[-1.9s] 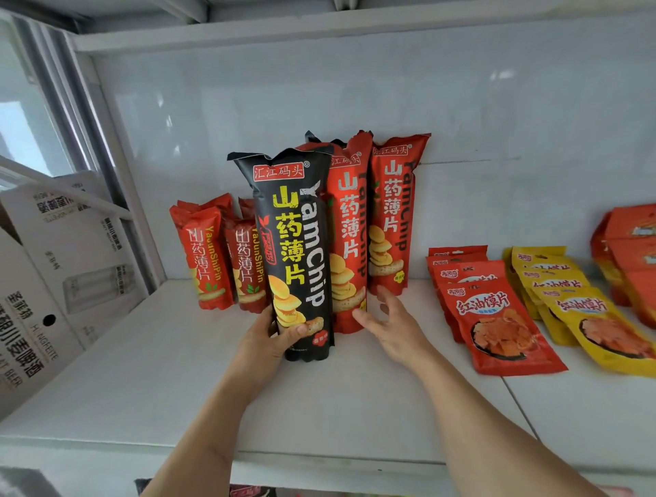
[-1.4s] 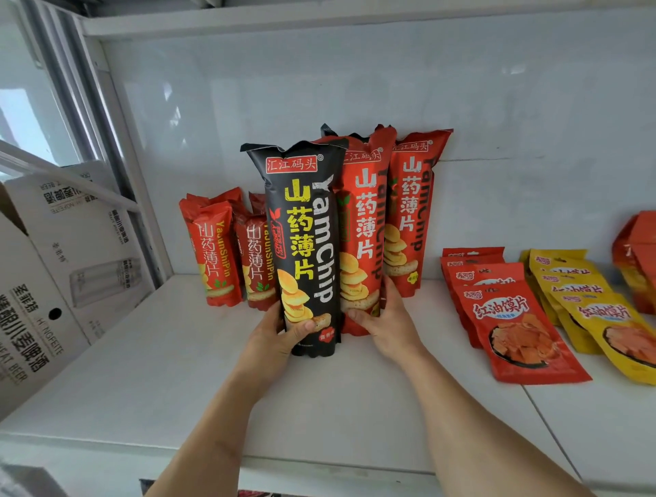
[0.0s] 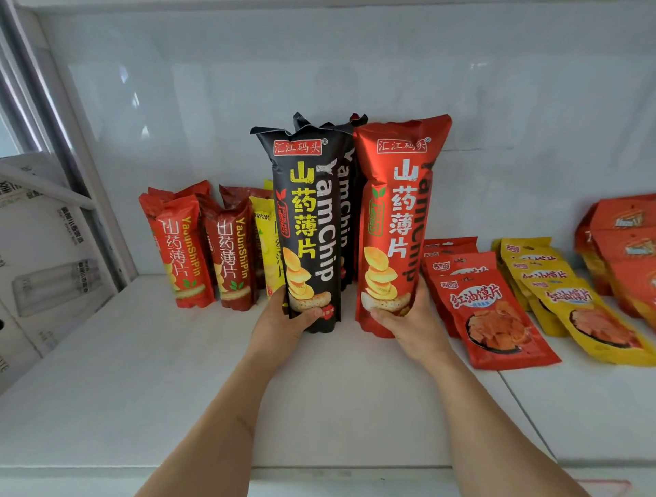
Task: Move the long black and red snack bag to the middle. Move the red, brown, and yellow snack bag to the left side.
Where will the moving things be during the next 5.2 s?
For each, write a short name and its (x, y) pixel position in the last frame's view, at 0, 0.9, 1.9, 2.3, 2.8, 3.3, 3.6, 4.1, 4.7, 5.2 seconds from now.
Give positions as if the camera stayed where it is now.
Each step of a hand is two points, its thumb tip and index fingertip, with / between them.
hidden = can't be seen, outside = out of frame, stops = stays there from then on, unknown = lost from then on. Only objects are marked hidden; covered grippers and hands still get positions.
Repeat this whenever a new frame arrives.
tall black yam chip bag: (306, 227) (329, 221) (327, 219) (330, 220) (331, 221) (332, 215) stops
small red yam chip bag: (181, 253) (181, 253) (181, 253) (181, 253) (181, 253) (181, 253) (181, 253) (173, 258) (160, 247) (129, 242)
left hand: (320, 308)/(299, 283) (341, 296)/(313, 275) (349, 292)/(316, 265) (349, 291)/(321, 266) (349, 293)/(321, 274) (239, 255)/(223, 244) (225, 229)/(205, 186) (227, 230)/(219, 197) (188, 245)/(168, 227) (124, 218)/(140, 225)
right hand: (367, 311)/(397, 270) (363, 298)/(406, 261) (374, 246)/(428, 217) (377, 211)/(408, 187) (378, 200)/(433, 174) (240, 218)/(251, 179) (231, 221)/(248, 181) (238, 242)/(251, 190) (156, 209)/(181, 186) (106, 225)/(142, 186)

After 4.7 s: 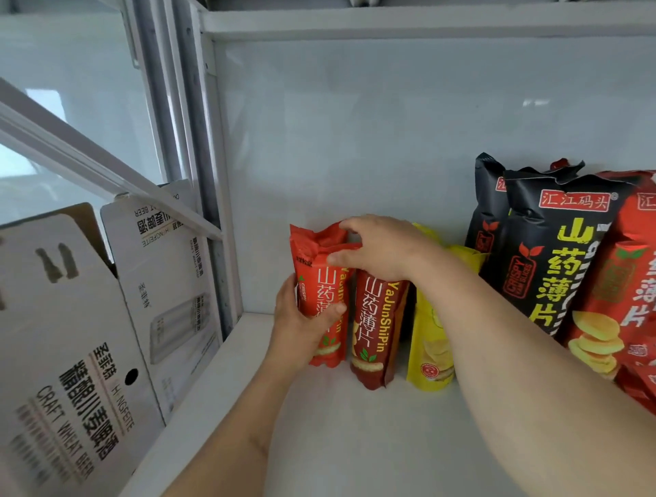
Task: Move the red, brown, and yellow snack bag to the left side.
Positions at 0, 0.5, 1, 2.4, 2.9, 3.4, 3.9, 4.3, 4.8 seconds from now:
small red yam chip bag: (322, 302) (311, 301) (324, 293) (307, 308) stops
small brown yam chip bag: (377, 323) (377, 323) (377, 323) (377, 323) (388, 309) (382, 303) (380, 301) (364, 299) (358, 302)
small brown yam chip bag: (394, 243) (394, 243) (394, 243) (394, 243) (403, 247) (401, 245) (396, 244) (381, 241) (373, 239)
left hand: (349, 301)/(308, 271) (274, 261)/(268, 263) (292, 226)/(308, 238) (264, 187)/(262, 186) (401, 224)/(393, 217) (392, 230)/(385, 233) (385, 230)/(378, 237) (372, 228)/(368, 234) (360, 228)/(352, 233)
right hand: (323, 257)/(336, 228) (291, 279)/(325, 233) (288, 330)/(353, 317) (333, 337)/(381, 335) (360, 339)/(410, 333) (350, 343)/(409, 330) (355, 344)/(400, 329) (338, 337)/(391, 314) (327, 343)/(384, 312)

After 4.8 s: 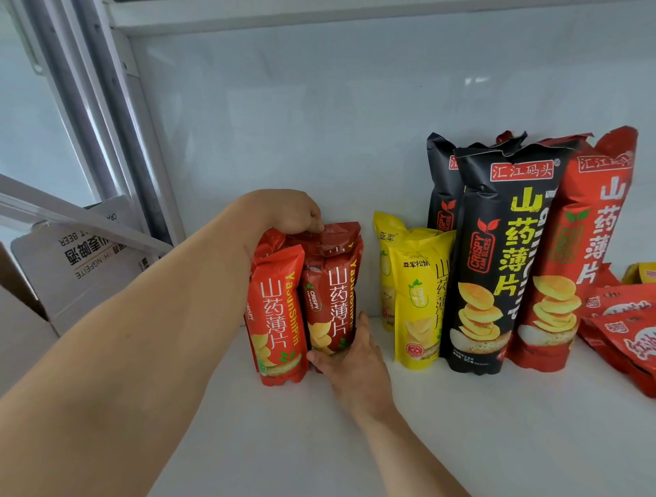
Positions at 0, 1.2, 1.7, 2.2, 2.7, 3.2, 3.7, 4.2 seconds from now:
small yellow yam chip bag: (420, 298) (401, 292) (396, 289) (399, 292) (402, 290) (401, 292) (394, 294) (398, 296)
small yellow yam chip bag: (387, 239) (393, 233) (385, 231) (379, 232) (371, 233) stops
left hand: (322, 224)/(315, 231) (397, 218)/(385, 221) (381, 216)/(386, 218) (370, 210)/(372, 211) (338, 278)/(317, 254) (349, 329)/(297, 308) (362, 344)/(314, 329) (357, 348)/(314, 336)
right hand: (305, 348)/(359, 306) (382, 335)/(422, 325) (380, 336)/(428, 318) (375, 339)/(429, 316) (376, 349)/(432, 317) (380, 348)/(425, 312) (380, 348)/(417, 321) (382, 351)/(421, 325)

